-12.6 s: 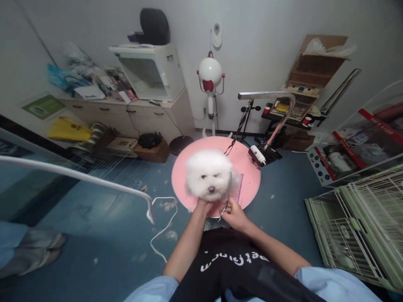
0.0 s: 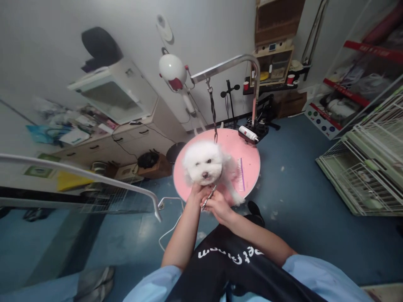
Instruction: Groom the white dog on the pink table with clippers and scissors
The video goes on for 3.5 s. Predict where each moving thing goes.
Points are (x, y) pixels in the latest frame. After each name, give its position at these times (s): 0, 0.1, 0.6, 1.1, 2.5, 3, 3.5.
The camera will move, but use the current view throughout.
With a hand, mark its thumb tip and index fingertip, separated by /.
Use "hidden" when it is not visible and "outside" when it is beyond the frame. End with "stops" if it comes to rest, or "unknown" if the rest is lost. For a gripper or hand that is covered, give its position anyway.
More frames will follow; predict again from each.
silver grooming scissors: (213, 190) (214, 192) (218, 188) (224, 184) (223, 172) (223, 165) (222, 158)
right hand: (201, 202)/(208, 195) (202, 203)/(210, 196) (208, 202)/(214, 194) (216, 200)/(220, 191) (221, 184)/(220, 175) (224, 180)/(224, 172) (228, 170)/(223, 165)

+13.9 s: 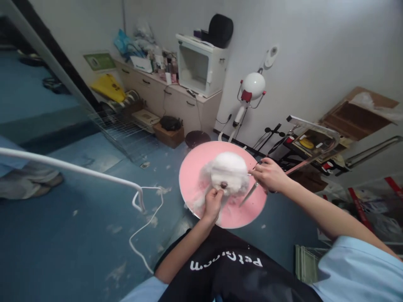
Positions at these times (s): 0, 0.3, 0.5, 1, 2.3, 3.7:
silver grooming scissors: (252, 190) (247, 185) (246, 196) (248, 205) (248, 201) (246, 181)
purple grooming comb: (234, 172) (228, 171) (230, 179) (244, 210) (240, 209) (240, 209)
left hand: (222, 190)/(219, 197) (221, 190)/(219, 196) (223, 190)/(221, 194) (223, 183)/(219, 189) (219, 184)/(218, 187) (223, 186)/(223, 188)
right hand: (256, 175)/(250, 174) (250, 172)/(245, 172) (249, 180)/(243, 178) (244, 208)/(245, 214) (253, 218)/(246, 210) (259, 193)/(251, 190)

